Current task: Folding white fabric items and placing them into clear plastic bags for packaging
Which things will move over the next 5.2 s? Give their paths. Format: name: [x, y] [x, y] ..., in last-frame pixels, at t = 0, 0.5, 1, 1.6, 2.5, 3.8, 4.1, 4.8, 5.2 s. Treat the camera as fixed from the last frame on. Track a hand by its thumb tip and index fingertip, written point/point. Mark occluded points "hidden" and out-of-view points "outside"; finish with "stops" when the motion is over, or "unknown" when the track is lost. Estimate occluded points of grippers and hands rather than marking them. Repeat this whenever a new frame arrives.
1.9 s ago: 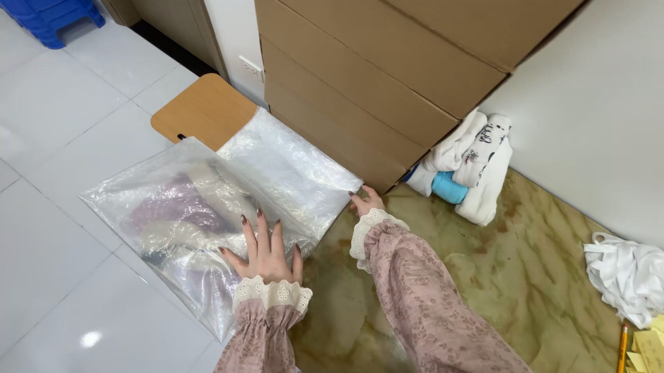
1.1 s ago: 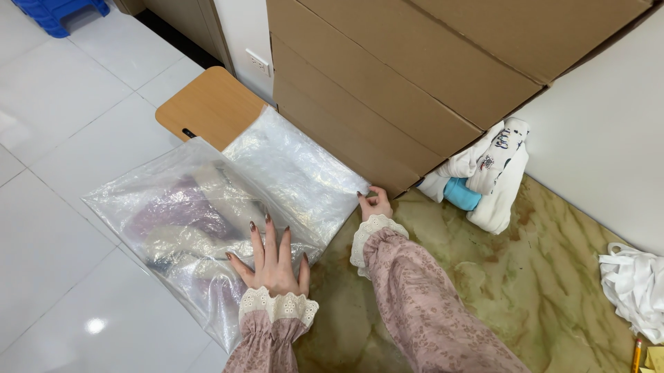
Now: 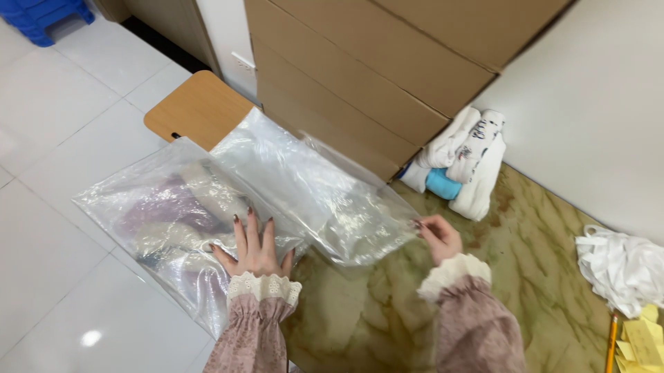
clear plastic zip bag: [337, 207] [532, 309] [468, 338] [422, 328] [490, 301] [561, 342] [488, 306] [530, 285] [537, 277]
left hand: [292, 251]/[269, 222] [386, 275]/[372, 253] [392, 320]/[392, 322] [355, 312]/[356, 322] [378, 267]/[370, 244] outside [474, 349]/[483, 350] [539, 285]/[535, 277] [532, 289]/[527, 286]
right hand: [420, 227]/[419, 224] [561, 318]/[561, 318] outside [431, 288]/[445, 286] [500, 356]/[492, 356] [509, 367]/[500, 358] [517, 294]/[512, 294] [541, 291]/[537, 292] [543, 299]/[544, 301]

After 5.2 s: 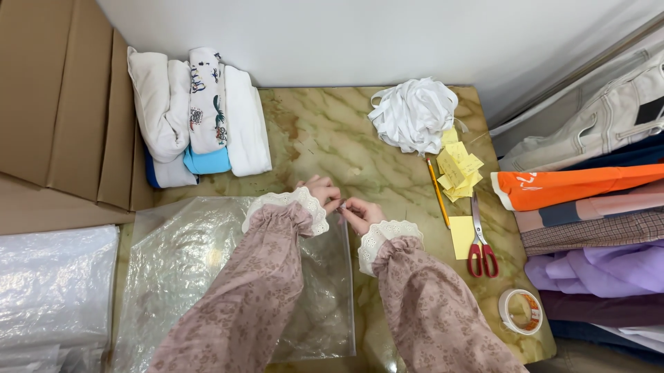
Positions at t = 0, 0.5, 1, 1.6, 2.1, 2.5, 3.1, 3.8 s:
clear plastic zip bag: [223, 264] [224, 267] [224, 268] [217, 268] [284, 266] [292, 274] [244, 284] [244, 274]
left hand: [338, 203]/[335, 203] [340, 208]/[337, 207] [338, 205]/[333, 204] [343, 215]/[337, 217] [305, 173]/[301, 178] [300, 181]/[292, 182] [341, 303]/[315, 307] [341, 271]/[333, 284]
right hand: [341, 211]/[341, 213] [341, 218]/[340, 216] [342, 238]/[341, 237] [340, 250]/[338, 249] [356, 301]/[356, 298] [358, 321]/[361, 327] [349, 323]/[354, 323] [349, 329]/[351, 329]

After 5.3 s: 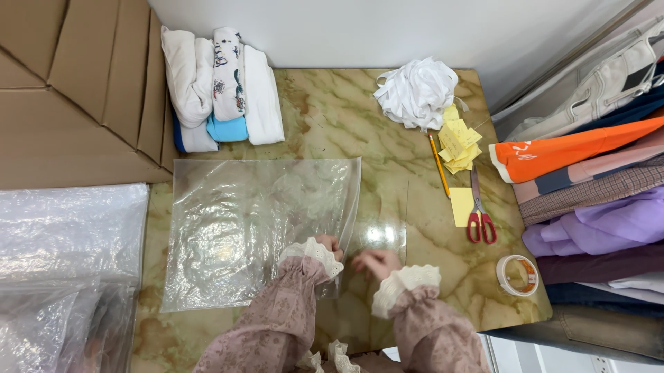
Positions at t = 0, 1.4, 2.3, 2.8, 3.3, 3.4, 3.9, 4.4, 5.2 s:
clear plastic zip bag: [259, 230] [251, 226] [217, 220] [222, 222] [227, 223] [225, 218] [239, 222] [247, 236] [235, 245]
rolled white printed garment: [228, 75] [228, 75] [224, 73] [227, 75] [247, 59] [289, 83] [367, 233] [330, 226] [206, 214]
left hand: [344, 258]/[339, 259] [259, 250]/[263, 249] [295, 236]/[298, 245] unknown
right hand: [358, 257]/[354, 264] [352, 234]/[355, 245] [219, 81]/[242, 79] [205, 83]/[233, 87] [241, 75]/[249, 65] [282, 101]/[288, 85] [367, 239]/[373, 223] [329, 234]/[329, 222] [210, 235]/[208, 220]

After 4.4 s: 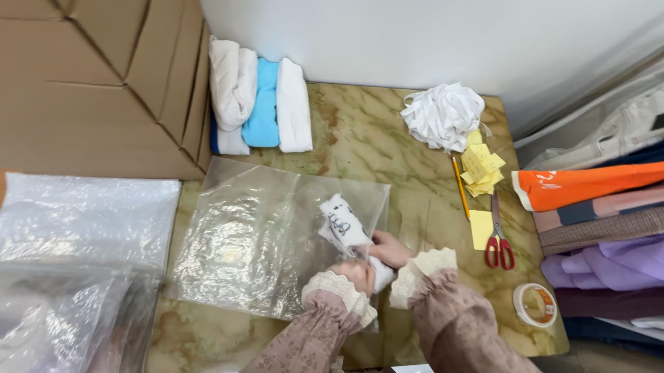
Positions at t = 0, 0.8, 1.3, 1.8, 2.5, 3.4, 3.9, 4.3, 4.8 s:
rolled white printed garment: [355, 240] [232, 218] [227, 221] stops
left hand: [362, 278]/[360, 276] [357, 308]/[347, 317] [350, 311]/[343, 318] [373, 311]/[358, 308] [335, 364]/outside [353, 346]/[356, 362] [351, 342]/[353, 355] [354, 342]/[351, 361] [348, 346]/[342, 371]
right hand: [356, 249]/[354, 236] [238, 239]/[236, 224] [256, 244]/[243, 222] [401, 247]/[390, 252] [363, 280]/[367, 285] [348, 337]/[349, 346] [346, 317]/[350, 328] [365, 249]/[371, 260] [380, 204]/[383, 214]

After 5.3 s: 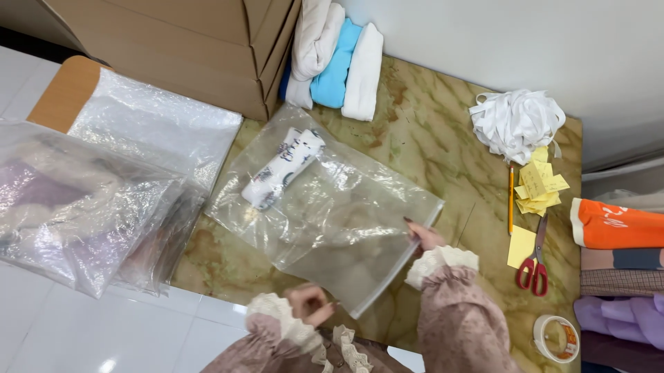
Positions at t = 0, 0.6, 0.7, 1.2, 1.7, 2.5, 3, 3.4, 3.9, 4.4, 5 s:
clear plastic zip bag: [324, 209] [354, 219] [346, 207] [297, 192] [309, 196] [287, 211] [42, 153] [54, 214] [59, 214] [82, 212] [43, 215]
rolled white printed garment: [283, 168] [315, 181] [314, 181] [305, 193] [314, 189] [285, 210] [63, 152] [67, 186] [55, 182] [73, 187] [48, 182]
left hand: [333, 307]/[324, 312] [341, 277]/[345, 268] [332, 285]/[331, 282] [264, 224]/[269, 236] [270, 240]/[256, 246] [177, 244]/[174, 247] outside outside outside [40, 181]/outside [248, 236]/[239, 219]
right hand: [408, 221]/[413, 235] [450, 212]/[451, 219] [447, 192]/[439, 187] [323, 182]/[323, 158] [353, 167]/[370, 153] [361, 191]/[356, 187] [147, 167]/[155, 159] [83, 251]/[88, 248] [75, 246]/[95, 250] [223, 157]/[231, 151] [224, 141]/[239, 123]

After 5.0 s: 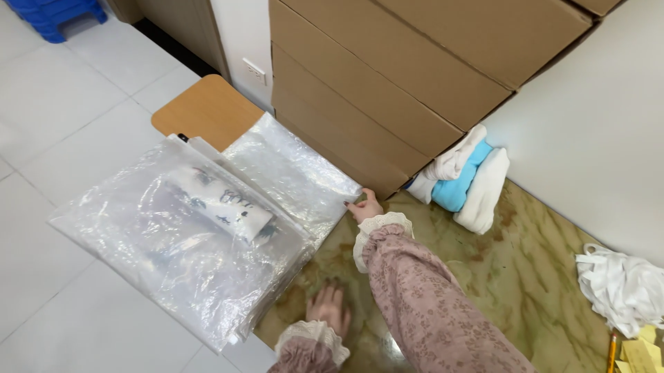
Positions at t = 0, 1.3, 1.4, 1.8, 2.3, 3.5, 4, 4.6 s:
clear plastic zip bag: [294, 174] [293, 178] [298, 179] [333, 202] [410, 248] [443, 350] [424, 336] [581, 346]
left hand: [347, 307]/[343, 287] [344, 306]/[341, 277] [344, 305]/[341, 277] [342, 305]/[341, 279] [339, 313]/[337, 300] [405, 326]/[403, 332] [385, 323]/[385, 325] [501, 289]/[494, 291]
right hand: [346, 203]/[361, 190] [355, 193]/[356, 198] [363, 196]/[364, 200] [419, 220]/[419, 223] [517, 273]/[513, 271] outside [455, 303]/[463, 298] outside

